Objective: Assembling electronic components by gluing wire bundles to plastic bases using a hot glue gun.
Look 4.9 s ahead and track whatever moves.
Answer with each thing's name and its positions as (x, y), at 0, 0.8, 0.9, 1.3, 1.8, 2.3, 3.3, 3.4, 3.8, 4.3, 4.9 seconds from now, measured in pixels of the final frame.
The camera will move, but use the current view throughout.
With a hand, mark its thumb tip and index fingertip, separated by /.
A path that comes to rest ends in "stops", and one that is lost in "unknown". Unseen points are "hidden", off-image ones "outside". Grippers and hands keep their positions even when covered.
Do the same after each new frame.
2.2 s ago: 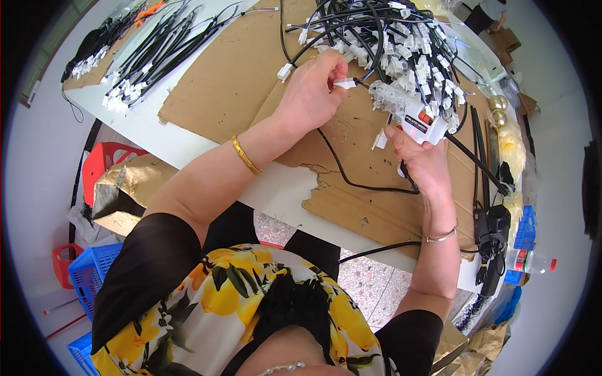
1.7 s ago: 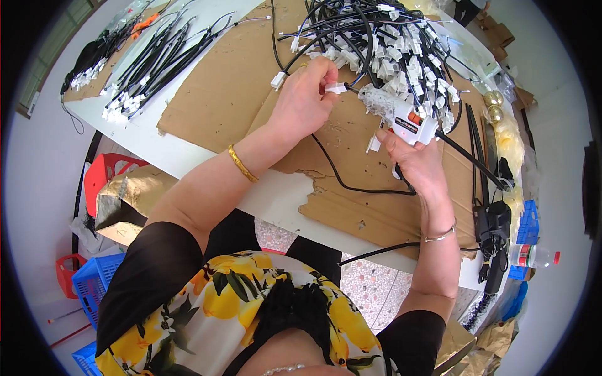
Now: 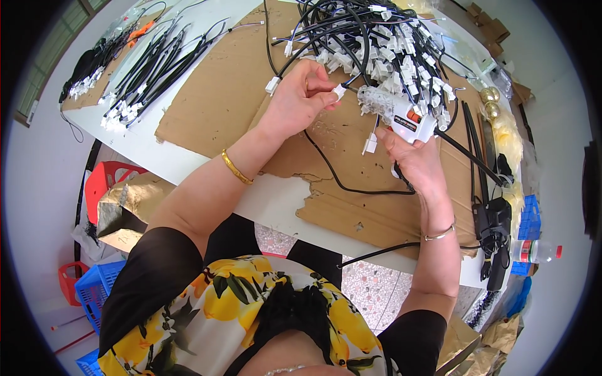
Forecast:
black cable with white connector: (365, 39) (364, 40) (365, 41) (364, 41) (364, 41) (362, 40) (354, 35) (353, 34) (350, 33) (356, 34) (358, 38)
left hand: (330, 93)/(325, 79) (332, 93)/(329, 84) (332, 94)/(329, 83) (329, 94)/(324, 83) (331, 93)/(328, 82) (331, 95)/(331, 89) (329, 91)/(323, 79) (329, 90)/(322, 77) (327, 93)/(318, 74) (330, 95)/(323, 76) (332, 97)/(326, 78)

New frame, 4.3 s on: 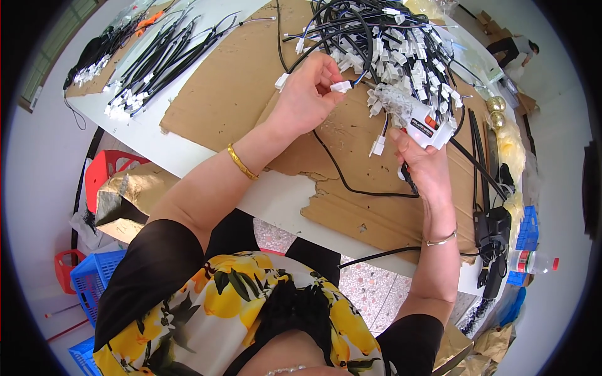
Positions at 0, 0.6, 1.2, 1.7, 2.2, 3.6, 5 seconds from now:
white hot glue gun: (417, 118) (409, 120) (405, 120) (417, 119) (442, 116) (444, 118) (421, 97)
black cable with white connector: (370, 36) (372, 40) (372, 40) (372, 34) (372, 12) (172, 67) (173, 70)
left hand: (341, 94)/(334, 76) (342, 97)/(337, 78) (340, 96)/(336, 79) (341, 86)/(333, 74) (318, 24)/(308, 12) (149, 112)/(143, 108) (367, 77)/(367, 65)
right hand: (392, 131)/(398, 127) (386, 133)/(393, 131) (385, 136)/(392, 128) (392, 130)/(399, 128) (420, 116)/(419, 117) (425, 119)/(423, 131) (380, 112)/(381, 104)

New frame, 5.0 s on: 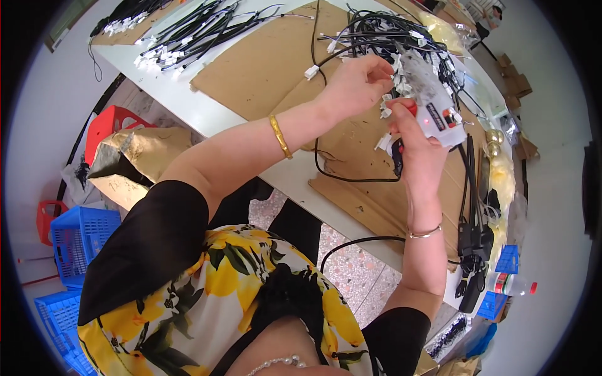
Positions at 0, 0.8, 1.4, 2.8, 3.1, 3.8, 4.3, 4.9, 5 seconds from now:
white hot glue gun: (431, 105) (459, 113) (453, 111) (460, 119) (461, 119) (447, 117) (410, 129) (405, 130) (404, 130)
black cable with white connector: (362, 43) (373, 44) (370, 41) (409, 9) (390, 44) (396, 36) (404, 54) (404, 61) (404, 61)
left hand: (389, 85)/(391, 76) (328, 40)/(328, 28) (321, 49)/(320, 53) outside (352, 36)/(355, 39) (364, 87)/(370, 82) (355, 96)/(362, 93) (355, 96)/(355, 90) (355, 97)/(355, 91)
right hand: (397, 109)/(398, 105) (440, 104)/(439, 105) (435, 106)/(438, 105) (441, 105)/(437, 105) (440, 109)/(437, 110) (421, 112)/(418, 111) (389, 138)/(388, 133) stops

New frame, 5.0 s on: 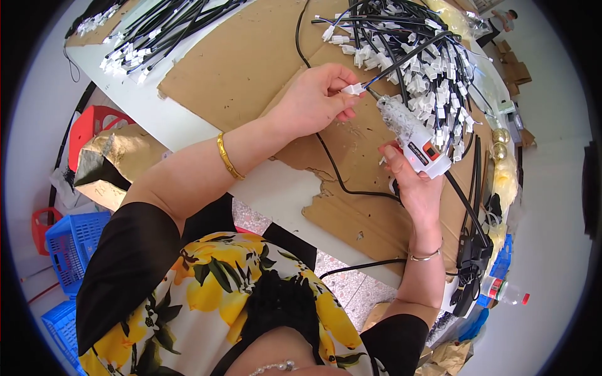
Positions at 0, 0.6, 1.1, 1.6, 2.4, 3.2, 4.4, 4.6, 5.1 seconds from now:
black cable with white connector: (415, 51) (417, 52) (418, 52) (419, 47) (426, 52) (436, 56) (457, 87) stops
left hand: (355, 96)/(354, 87) (355, 96)/(353, 87) (356, 95)/(352, 84) (357, 96)/(354, 82) (352, 89)/(350, 73) (348, 91)/(344, 72) (349, 93)/(343, 70) stops

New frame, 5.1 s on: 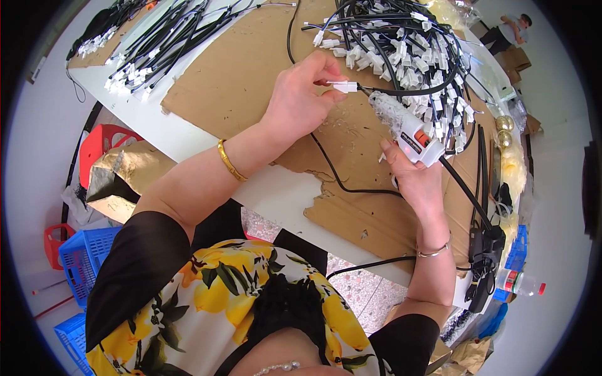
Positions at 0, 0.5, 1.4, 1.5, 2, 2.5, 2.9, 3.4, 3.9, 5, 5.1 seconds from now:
white hot glue gun: (407, 130) (405, 130) (407, 129) (407, 128) (406, 129) (412, 128) (412, 128) (409, 126) (410, 124) (449, 132) (451, 133)
black cable with white connector: (449, 80) (450, 81) (449, 83) (449, 82) (451, 77) (450, 64) (447, 56) (414, 41) (413, 39) outside outside
left hand: (344, 92)/(332, 70) (342, 92)/(332, 72) (342, 95)/(334, 73) (342, 95)/(333, 73) (340, 92)/(332, 73) (343, 87)/(338, 76) (342, 84)/(346, 79) (342, 84)/(347, 80) (338, 88)/(348, 79) outside outside
right hand: (384, 145)/(390, 141) (384, 143)/(389, 141) (384, 141)/(390, 141) (383, 142)/(389, 141) (383, 142)/(389, 141) (387, 139)/(394, 139) (387, 139)/(393, 139) (386, 137)/(391, 137) (386, 136)/(393, 136) (424, 132)/(417, 138) (424, 132)/(417, 140)

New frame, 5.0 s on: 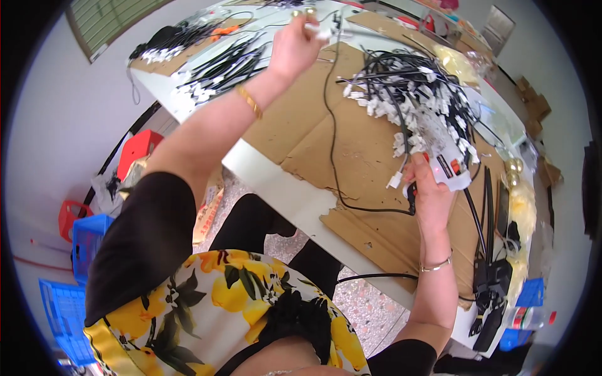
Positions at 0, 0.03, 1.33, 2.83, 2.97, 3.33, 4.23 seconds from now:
white hot glue gun: (440, 155) (442, 155) (431, 157) (433, 153) (436, 155) (437, 156) (413, 160)
black cable with white connector: (390, 37) (393, 29) (253, 77) (271, 78) stops
black cable with white connector: hidden hidden hidden (407, 27) (402, 39) (388, 82) (395, 84)
left hand: (327, 38)/(319, 26) (320, 23)/(312, 14) (227, 106)/(221, 99) (376, 46)/(374, 49) (372, 78)/(373, 76) (366, 125)/(373, 126) (363, 133)/(364, 124)
right hand: (419, 155)/(415, 162) (419, 155)/(415, 164) (409, 163)/(410, 163) (413, 157)/(410, 159) (415, 159)/(411, 160) (415, 158)/(410, 162) (392, 172)/(396, 170)

